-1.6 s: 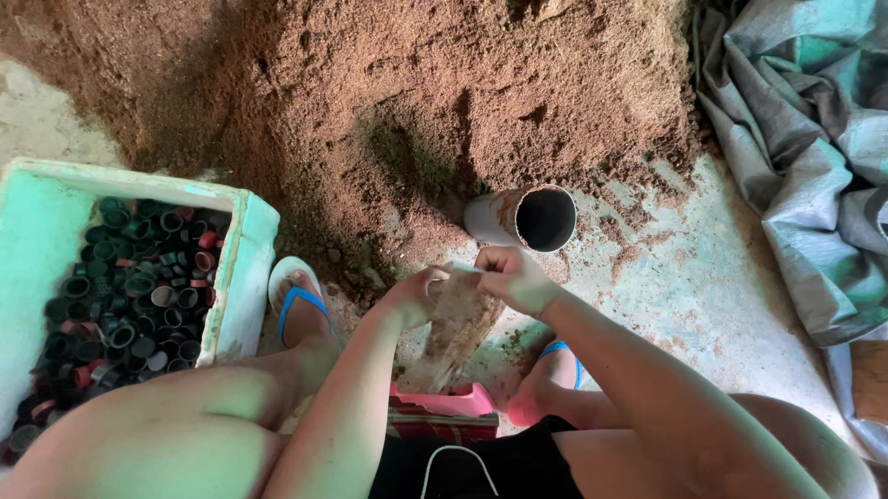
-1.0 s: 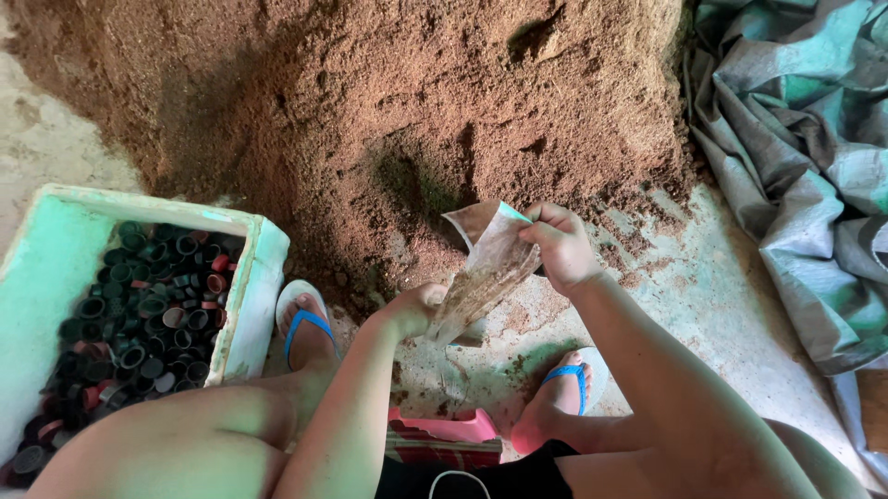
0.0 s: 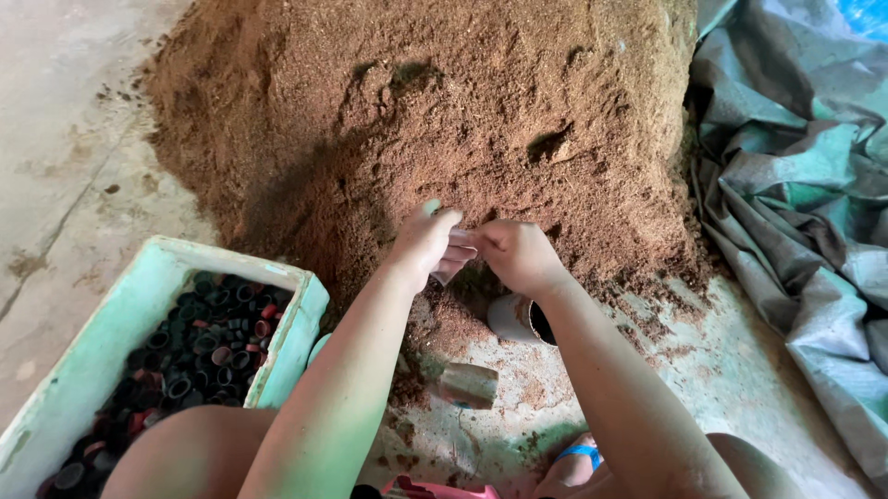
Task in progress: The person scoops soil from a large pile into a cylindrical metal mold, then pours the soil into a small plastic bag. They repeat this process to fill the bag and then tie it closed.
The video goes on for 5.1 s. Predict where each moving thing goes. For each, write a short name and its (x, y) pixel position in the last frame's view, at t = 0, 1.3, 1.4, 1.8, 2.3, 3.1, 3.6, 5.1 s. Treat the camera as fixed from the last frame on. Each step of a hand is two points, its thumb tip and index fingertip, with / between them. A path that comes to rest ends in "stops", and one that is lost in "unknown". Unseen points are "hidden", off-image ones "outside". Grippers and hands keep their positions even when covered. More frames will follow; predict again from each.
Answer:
gray cylindrical tube mold: (519, 319) (519, 319) (519, 319) (547, 328) (549, 345) (535, 272) (523, 250) (515, 287)
small clear plastic bag: (455, 254) (483, 269) (470, 268) (497, 273) (514, 279) (497, 221) (450, 189) (445, 221)
left hand: (459, 209)/(433, 202) (470, 263)/(457, 277) (455, 258)/(464, 265) (486, 283)/(479, 284) (500, 296)/(500, 291) (488, 237)/(498, 227) (466, 218)/(450, 195) (481, 264)/(458, 234)
right hand: (474, 243)/(472, 243) (527, 251)/(519, 232) (562, 251)/(567, 251) (577, 313)/(565, 330) (562, 318)/(547, 319) (560, 279)/(550, 252) (543, 272)/(546, 216) (489, 297)/(521, 231)

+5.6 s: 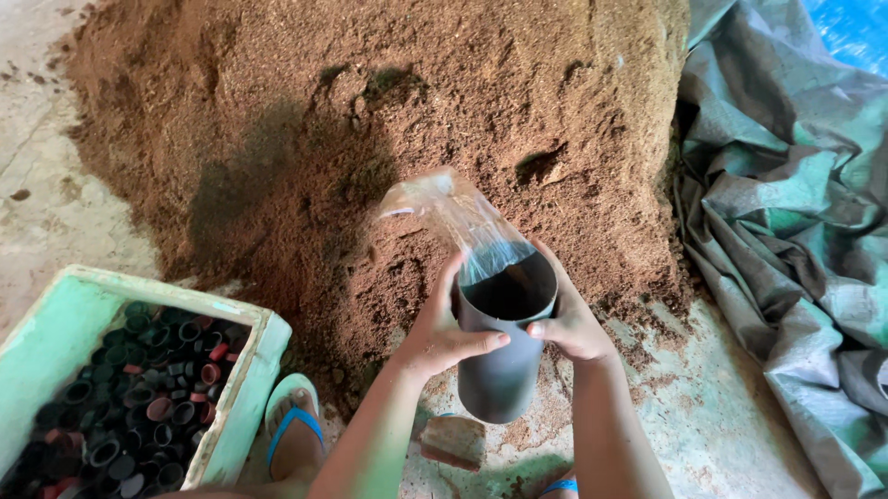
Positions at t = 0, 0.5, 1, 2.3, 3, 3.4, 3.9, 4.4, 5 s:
gray cylindrical tube mold: (502, 333) (514, 320) (497, 320) (479, 328) (474, 337) (476, 353) (480, 352) (473, 349) (435, 280)
small clear plastic bag: (461, 222) (492, 202) (490, 188) (490, 196) (479, 211) (475, 236) (476, 229) (486, 239) (523, 272)
left hand: (505, 340)/(459, 245) (514, 330)/(473, 227) (439, 264)/(450, 221) (461, 254)/(450, 224) (472, 241)/(448, 232) (467, 266)/(444, 279) (487, 249)/(462, 246) (502, 280)/(456, 265) (441, 319)/(466, 224)
right hand: (523, 336)/(535, 241) (519, 318)/(558, 244) (534, 287)/(563, 248) (526, 267)/(534, 233) (510, 243)/(516, 236) (504, 259)/(511, 257) (498, 250)/(502, 250) (495, 269)/(507, 258) (484, 308)/(526, 248)

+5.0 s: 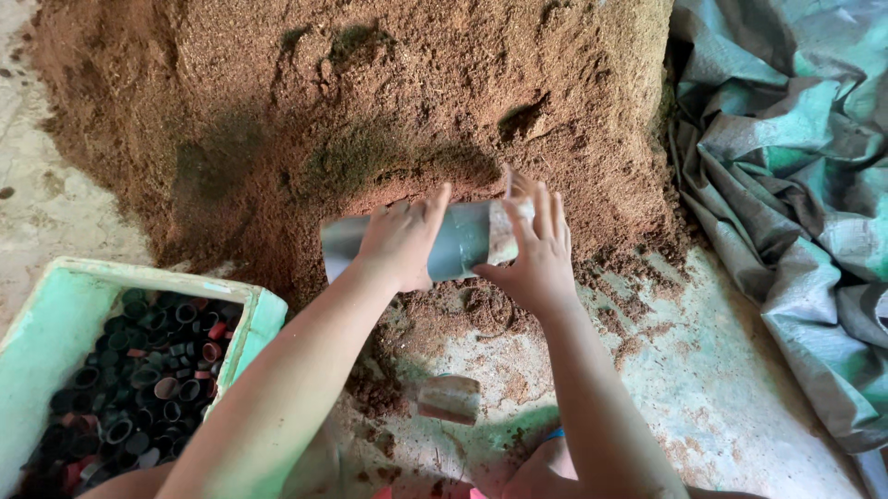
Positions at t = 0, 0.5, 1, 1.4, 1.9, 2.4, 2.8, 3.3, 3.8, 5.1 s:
gray cylindrical tube mold: (416, 244) (466, 177) (447, 180) (390, 194) (327, 273) (337, 332) (337, 380) (327, 348) (328, 295) (347, 212)
small clear plastic bag: (505, 229) (519, 290) (463, 297) (386, 334) (350, 398) (369, 447) (371, 489) (355, 466) (350, 404) (353, 341)
left hand: (427, 283)/(444, 185) (428, 209)/(468, 160) (498, 279)/(444, 219) (411, 290)/(387, 249) (365, 350)/(330, 334) (346, 340)/(344, 356) (383, 404)/(351, 420) (359, 395)/(333, 398) (350, 348)/(325, 353) (358, 314)/(326, 242)
right hand: (468, 268)/(507, 204) (473, 265)/(523, 179) (428, 260)/(482, 190) (376, 267)/(401, 228) (323, 338)/(349, 305) (322, 379)/(349, 366) (322, 421)/(364, 408) (303, 396)/(358, 377) (305, 341)/(353, 325) (323, 304)/(384, 216)

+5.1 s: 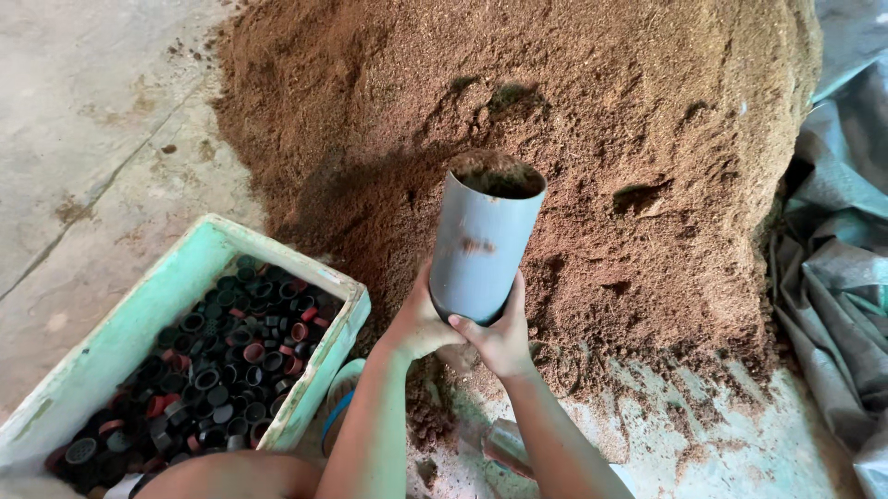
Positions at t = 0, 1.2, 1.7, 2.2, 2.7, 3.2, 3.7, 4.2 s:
gray cylindrical tube mold: (484, 241) (431, 339) (423, 390) (430, 328) (434, 308) (445, 284) (475, 278) (514, 249)
small clear plastic bag: (458, 359) (423, 438) (411, 488) (419, 446) (423, 434) (426, 409) (438, 404) (468, 360)
left hand: (472, 335)/(453, 262) (451, 415)/(413, 400) (436, 443)/(389, 404) (444, 382)/(411, 380) (447, 362)/(423, 351) (456, 334)/(428, 327) (484, 352)/(448, 309) (492, 347)/(475, 275)
right hand: (443, 317)/(513, 253) (403, 380)/(443, 379) (401, 421)/(433, 435) (404, 359)/(439, 365) (419, 348)/(449, 336) (425, 323)/(457, 306) (449, 325)/(494, 300) (466, 332)/(523, 263)

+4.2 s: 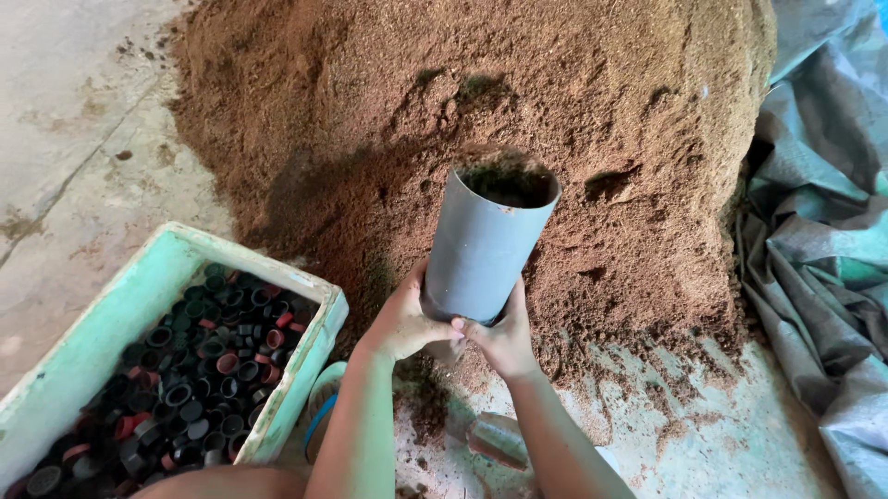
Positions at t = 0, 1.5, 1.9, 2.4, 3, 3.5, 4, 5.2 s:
gray cylindrical tube mold: (487, 240) (415, 355) (427, 322) (436, 298) (444, 289) (473, 265) (502, 250) (439, 344)
small clear plastic bag: (447, 353) (399, 442) (404, 422) (420, 411) (422, 406) (432, 393) hidden (411, 440)
left hand: (470, 339)/(450, 268) (430, 404)/(389, 397) (440, 354)/(404, 354) (447, 331)/(405, 333) (454, 330)/(414, 321) (479, 343)/(444, 297) (483, 337)/(458, 253) (452, 386)/(412, 378)
right hand: (443, 326)/(498, 254) (402, 370)/(412, 404) (417, 340)/(437, 365) (430, 323)/(447, 327) (435, 322)/(455, 308) (444, 323)/(486, 280) (458, 334)/(509, 257) (423, 359)/(434, 387)

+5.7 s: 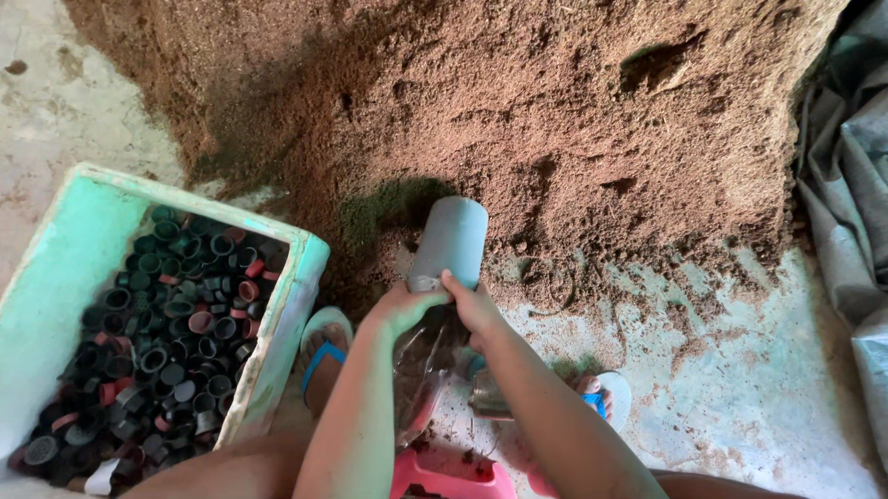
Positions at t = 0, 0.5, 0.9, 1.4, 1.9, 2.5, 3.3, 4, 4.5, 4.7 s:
gray cylindrical tube mold: (450, 245) (458, 223) (473, 197) (491, 189) (510, 193) (493, 196) (416, 273) (436, 218) (467, 196) (484, 184)
small clear plastic bag: (423, 371) (432, 357) (450, 336) (451, 342) (470, 328) (435, 360) (403, 403) (423, 355) (441, 337) (449, 328)
left hand: (465, 294)/(419, 286) (474, 272)/(433, 260) (491, 259)/(452, 237) (501, 293)/(457, 238) (504, 315)/(459, 213) (479, 327)/(447, 235) (425, 329)/(396, 326) (447, 266)/(409, 260) (473, 257)/(440, 231) (482, 254)/(448, 218)
right hand: (432, 266)/(455, 285) (456, 255)/(467, 255) (471, 236)/(491, 218) (467, 266)/(497, 217) (466, 297)/(531, 195) (432, 289)/(523, 213) (409, 311)/(431, 317) (427, 248)/(450, 254) (459, 235)/(486, 225) (470, 231)/(505, 211)

